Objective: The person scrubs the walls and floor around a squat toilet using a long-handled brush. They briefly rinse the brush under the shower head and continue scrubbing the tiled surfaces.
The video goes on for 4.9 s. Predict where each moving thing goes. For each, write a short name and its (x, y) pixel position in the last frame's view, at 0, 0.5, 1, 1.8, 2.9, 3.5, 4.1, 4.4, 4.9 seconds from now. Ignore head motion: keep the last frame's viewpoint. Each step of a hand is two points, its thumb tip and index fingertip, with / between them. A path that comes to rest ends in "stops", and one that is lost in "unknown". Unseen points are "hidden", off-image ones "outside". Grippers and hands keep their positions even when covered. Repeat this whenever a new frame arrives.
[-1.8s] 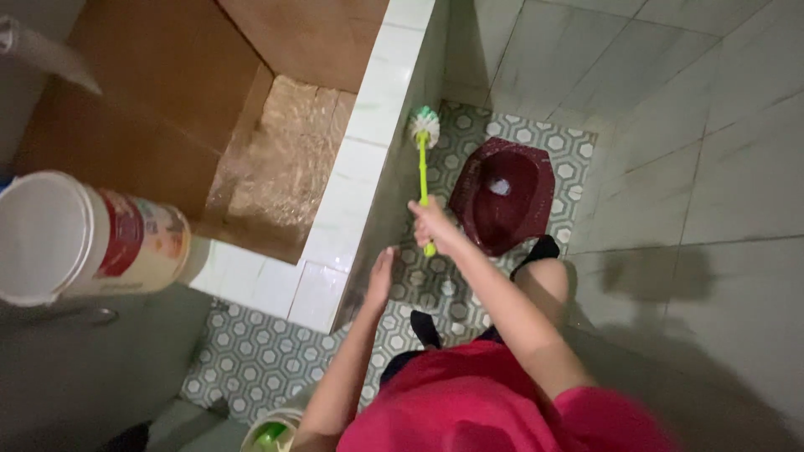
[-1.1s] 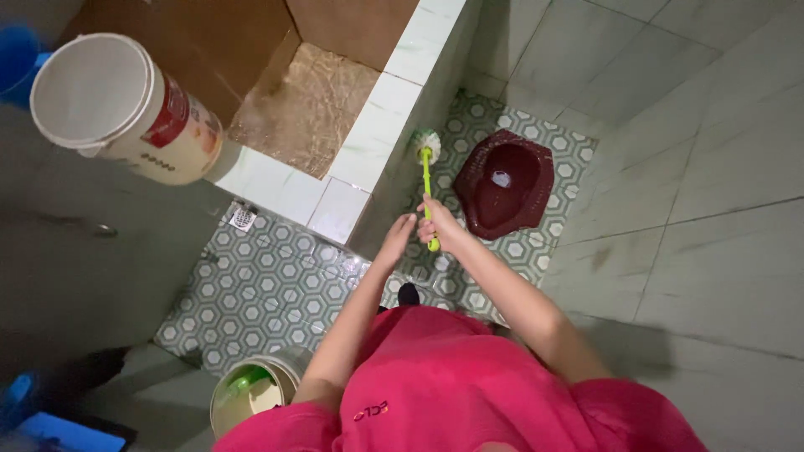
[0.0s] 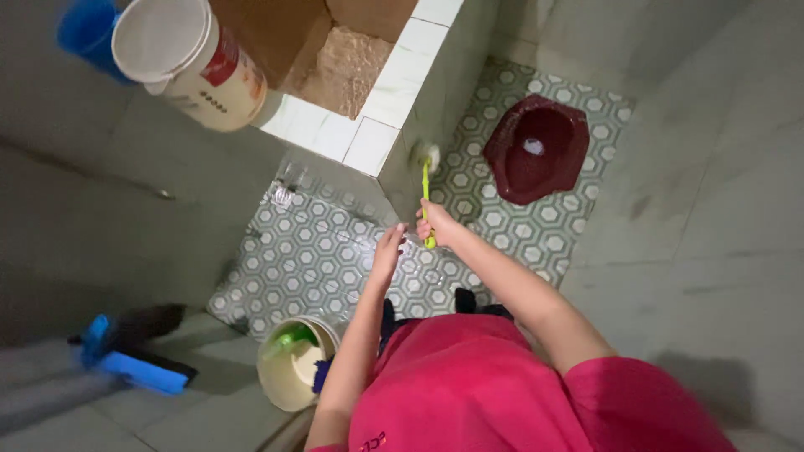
toilet brush with lime-green handle: (426, 192) (424, 191) (431, 211) (571, 280) (758, 326) outside outside (673, 325) (670, 325)
left hand: (399, 228)/(407, 226) (373, 214)/(385, 217) (408, 212)/(417, 219) (505, 285)/(504, 288) (666, 337)/(662, 347) (636, 305)/(632, 318) (628, 298)/(623, 314) (624, 294)/(620, 305) (640, 305)/(631, 316)
right hand: (422, 199)/(418, 214) (420, 208)/(415, 220) (432, 221)/(426, 232) (537, 301)/(538, 306) (688, 359)/(679, 371) (790, 367)/(787, 386) (724, 366)/(712, 379) (641, 351)/(633, 368) (625, 355)/(621, 361)

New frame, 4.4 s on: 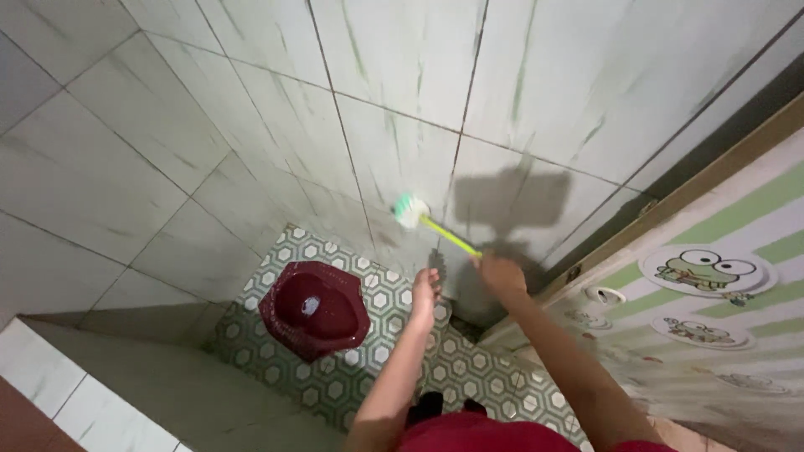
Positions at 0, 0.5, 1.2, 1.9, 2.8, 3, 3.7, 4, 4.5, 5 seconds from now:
toilet brush with lime-green handle: (447, 235) (448, 234) (430, 232) (424, 229) (448, 238) (478, 183) (461, 166) (455, 234) (495, 177) (477, 159)
left hand: (426, 267)/(437, 268) (434, 255)/(445, 260) (442, 256)/(458, 258) (420, 257)/(431, 260) (462, 264)/(464, 263) (456, 268)/(459, 265) (466, 271)/(477, 269) (470, 280)/(483, 283) (466, 275)/(481, 278) (460, 270)/(476, 270)
right hand: (473, 259)/(489, 262) (479, 268)/(486, 269) (458, 255)/(471, 259) (436, 239)/(445, 242) (474, 266)/(487, 276) (485, 228)/(489, 239) (489, 219)/(485, 244) (476, 268)/(478, 289) (507, 228)/(503, 246) (501, 209)/(495, 223)

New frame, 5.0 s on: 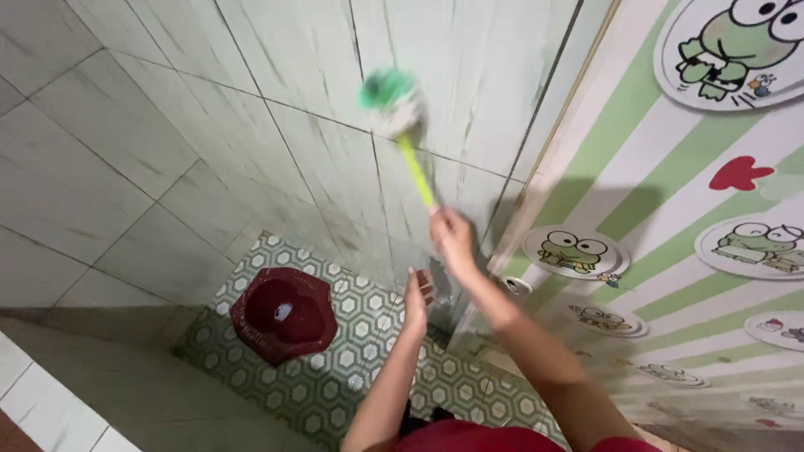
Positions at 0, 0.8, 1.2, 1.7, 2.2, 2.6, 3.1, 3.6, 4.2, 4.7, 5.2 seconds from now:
toilet brush with lime-green handle: (412, 163) (400, 155) (395, 260) (381, 258) (332, 170) (321, 178) (329, 184) (342, 216) (328, 206) (325, 153) (337, 170)
left hand: (410, 272)/(427, 273) (405, 276)/(426, 280) (407, 282)/(423, 291) (409, 273)/(424, 281) (386, 218)/(369, 205) (372, 220)/(359, 210) (374, 219)/(361, 215) (380, 238)/(371, 237) (372, 237)/(364, 236) (371, 199)/(360, 191) (382, 205)/(373, 202)
right hand: (434, 211)/(431, 225) (420, 216)/(421, 231) (408, 271)/(409, 284) (394, 272)/(397, 287) (369, 212)/(370, 225) (355, 215)/(351, 225) (366, 218)/(364, 227) (355, 231)/(353, 242) (352, 233)/(351, 247) (353, 197)/(356, 213) (364, 203)/(366, 215)

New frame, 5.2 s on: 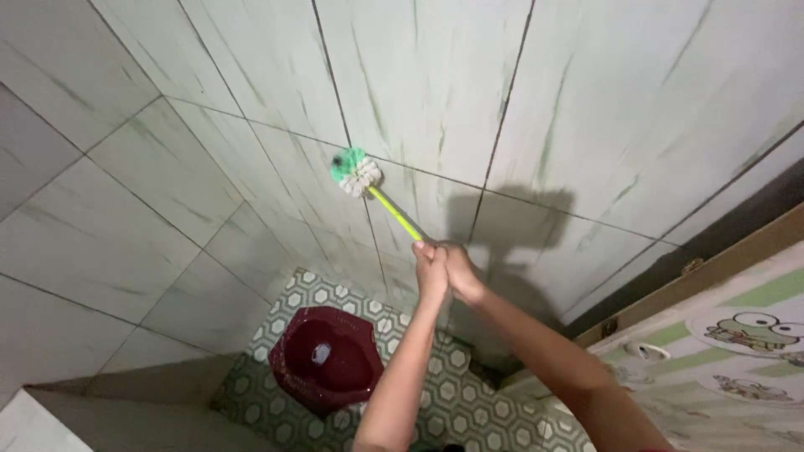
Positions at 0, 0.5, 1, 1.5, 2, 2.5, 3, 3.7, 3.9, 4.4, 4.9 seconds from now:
toilet brush with lime-green handle: (393, 211) (426, 209) (476, 189) (501, 191) (483, 252) (470, 261) (479, 237) (454, 271) (468, 326) (434, 275) (420, 282)
left hand: (441, 246)/(429, 243) (463, 260)/(444, 248) (492, 262)/(469, 245) (506, 268)/(481, 254) (498, 316)/(472, 301) (493, 318)/(466, 303) (502, 296)/(476, 284) (499, 310)/(485, 304) (499, 343)/(494, 346) (475, 301)/(466, 303) (461, 303)/(458, 311)
right hand: (424, 247)/(425, 259) (448, 256)/(446, 272) (478, 250)/(471, 267) (493, 255)/(480, 269) (483, 298)/(468, 307) (470, 308)/(462, 316) (486, 286)/(477, 300) (485, 307)/(486, 322) (478, 334)/(477, 342) (460, 301)/(457, 313) (452, 312)/(451, 321)

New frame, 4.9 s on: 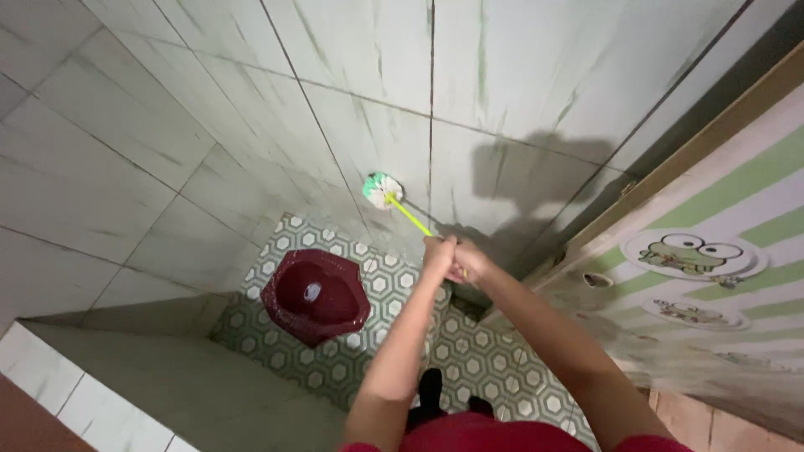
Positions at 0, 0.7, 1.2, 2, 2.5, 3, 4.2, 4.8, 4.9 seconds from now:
toilet brush with lime-green handle: (412, 218) (451, 246) (510, 222) (490, 284) (505, 254) (531, 211) (386, 126) (324, 59) (320, 58)
left hand: (453, 237)/(449, 245) (472, 261)/(480, 272) (524, 227)/(533, 233) (522, 295)/(521, 295) (550, 272)/(550, 274) (531, 215)/(544, 219) (422, 159)/(401, 142) (371, 155)/(365, 146) (367, 154)/(377, 147)
right hand: (444, 246)/(443, 255) (470, 282)/(467, 279) (547, 278)/(549, 267) (512, 298)/(511, 297) (530, 288)/(528, 288) (564, 253)/(566, 249) (436, 186)/(442, 171) (378, 126)/(374, 141) (372, 126)/(369, 142)

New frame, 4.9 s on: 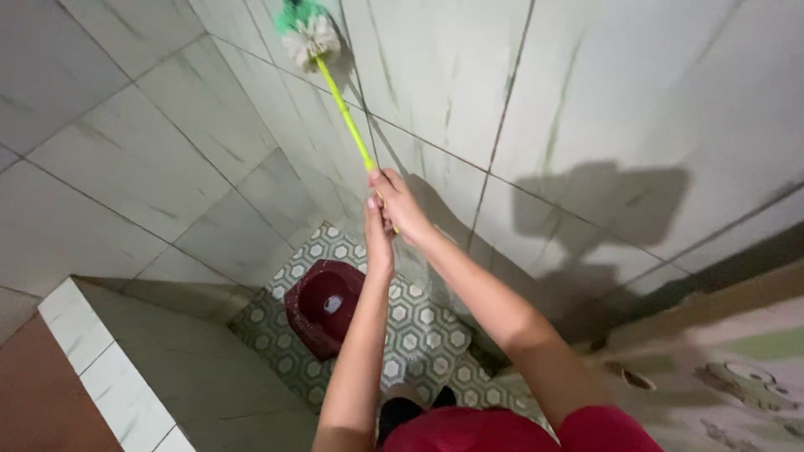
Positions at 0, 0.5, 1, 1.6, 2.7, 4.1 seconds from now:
toilet brush with lime-green handle: (342, 107) (343, 114) (363, 133) (375, 122) (395, 226) (369, 198)
left hand: (370, 197)/(384, 190) (378, 208)/(368, 197) (396, 203)/(401, 214) (413, 208)/(418, 203) (429, 256)/(438, 268) (395, 230)/(403, 236)
right hand: (376, 174)/(372, 187) (366, 176)/(365, 182) (390, 149)/(385, 164) (382, 154)/(384, 164) (393, 223)/(397, 236) (362, 194)/(365, 205)

